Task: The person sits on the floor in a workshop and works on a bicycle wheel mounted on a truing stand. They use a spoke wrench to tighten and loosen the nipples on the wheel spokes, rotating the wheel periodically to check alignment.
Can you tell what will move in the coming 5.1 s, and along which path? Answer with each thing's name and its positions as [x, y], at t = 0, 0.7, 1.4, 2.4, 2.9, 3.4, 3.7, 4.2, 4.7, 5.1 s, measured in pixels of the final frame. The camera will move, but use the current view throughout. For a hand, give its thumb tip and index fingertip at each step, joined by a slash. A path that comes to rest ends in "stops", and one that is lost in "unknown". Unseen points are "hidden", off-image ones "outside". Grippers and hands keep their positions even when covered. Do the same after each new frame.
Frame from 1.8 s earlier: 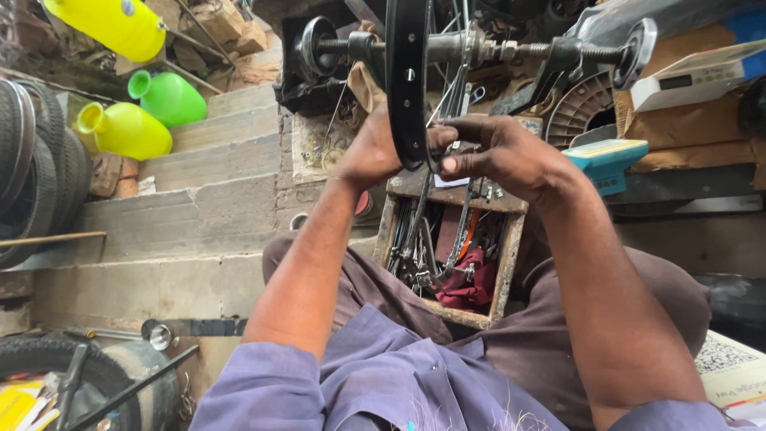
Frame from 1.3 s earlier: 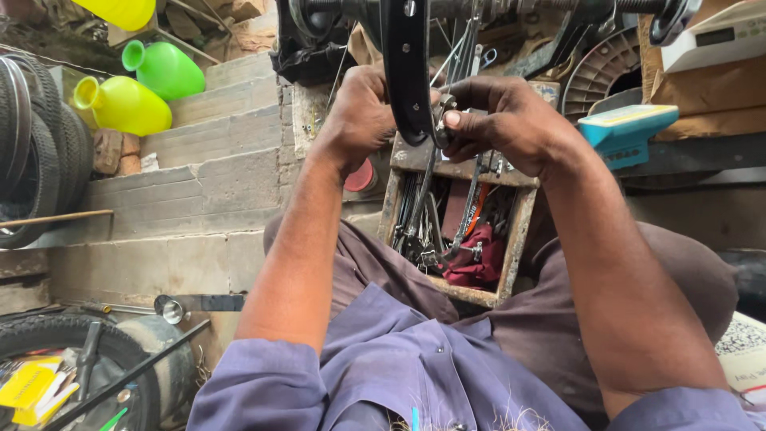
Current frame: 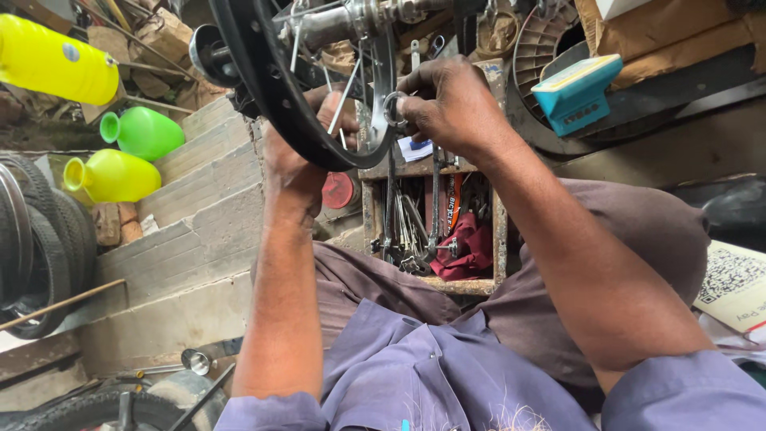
black-rimmed bicycle wheel: [287, 78] [291, 73] [291, 72] [296, 67] [297, 71] [305, 68] [300, 73] [305, 73] [303, 66] [297, 68]
round metal spoke wrench: [394, 110] [380, 108] [359, 127] [369, 135] [363, 135] [366, 126] [364, 132] [364, 130] [363, 122] [363, 129]
left hand: [336, 95]/[345, 92] [321, 90]/[334, 93] [339, 97]/[359, 117] [361, 110]/[352, 132] [358, 113]/[349, 133] [362, 115]/[363, 130] [357, 113]/[349, 131] [357, 126]/[364, 122] [353, 120]/[357, 111] [366, 128]/[366, 124]
right hand: [402, 104]/[399, 97] [386, 105]/[384, 90] [359, 132]/[357, 111] [375, 140]/[366, 95] [369, 137]/[361, 107] [375, 129]/[376, 112] [370, 137]/[364, 112] [373, 131]/[373, 115] [373, 123]/[374, 110] [374, 132]/[373, 117]

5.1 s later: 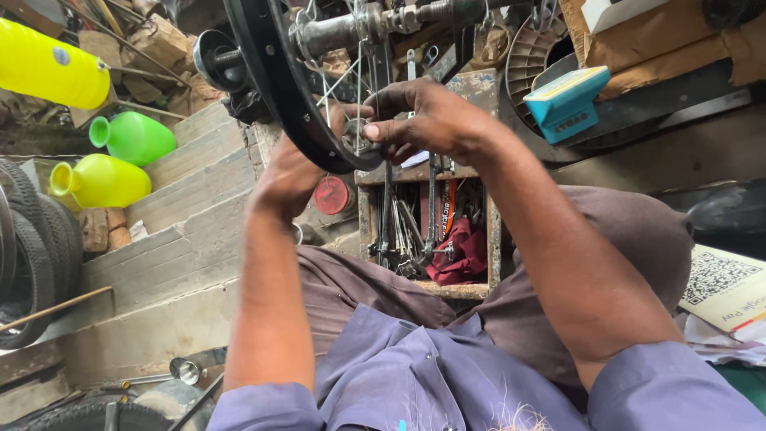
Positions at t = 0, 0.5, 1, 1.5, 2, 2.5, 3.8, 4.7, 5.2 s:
black-rimmed bicycle wheel: [293, 74] [279, 74] [294, 73] [279, 72] [276, 72] [277, 74] [332, 74] [321, 95] [324, 95]
left hand: [360, 132]/[361, 128] [342, 118]/[344, 114] [362, 115]/[358, 121] [363, 116]/[365, 114] [343, 118]/[338, 108] [356, 132]/[360, 121] [357, 138]/[352, 112] [363, 167]/[366, 164] [364, 165]/[364, 144]
right hand: [368, 136]/[367, 121] [367, 124]/[364, 107] [371, 134]/[366, 114] [379, 139]/[360, 112] [371, 127]/[366, 103] [384, 137]/[360, 110] [362, 139]/[356, 112] [369, 123]/[373, 117] [355, 125]/[365, 125]

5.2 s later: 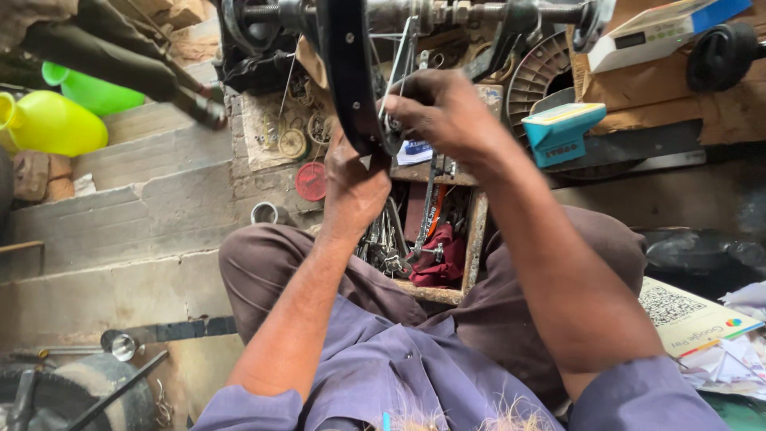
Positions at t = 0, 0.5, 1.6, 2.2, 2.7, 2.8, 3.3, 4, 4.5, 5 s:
black-rimmed bicycle wheel: [353, 66] [390, 47] [379, 33] [373, 41] [349, 36] [358, 36] [348, 41] [327, 32] [317, 38] [328, 41]
round metal spoke wrench: [388, 115] hidden hidden [404, 105] [393, 103] [397, 106] [418, 116] [393, 116] [392, 109] [398, 108]
left hand: [379, 146]/[385, 125] [385, 163]/[378, 127] [382, 161]/[350, 108] [378, 144]/[380, 120] [378, 141]/[385, 128] [381, 135]/[382, 120] [414, 114]/[398, 103] [405, 92]/[399, 95] [395, 83]/[390, 86] [393, 94]/[384, 99]
right hand: [385, 102]/[390, 105] [399, 120]/[396, 111] [383, 127]/[390, 112] [420, 109]/[411, 93] [402, 105]/[401, 74] [404, 105]/[400, 74] [407, 129]/[397, 94] [403, 117]/[387, 94] [406, 118]/[390, 84] [409, 125]/[395, 87]

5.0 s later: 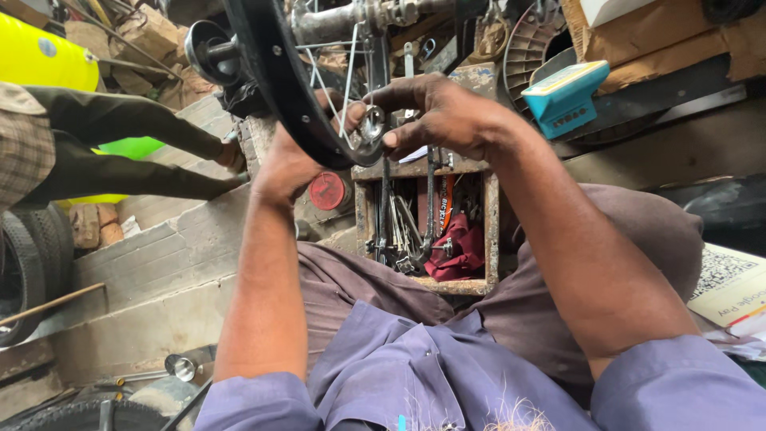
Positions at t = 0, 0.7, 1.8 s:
round metal spoke wrench: [372, 123] [382, 109] [387, 108]
left hand: [362, 112]/[359, 116] [343, 97]/[346, 92] [334, 92]/[348, 98]
right hand: [384, 139]/[366, 102] [389, 103]/[388, 102] [397, 109]/[393, 86]

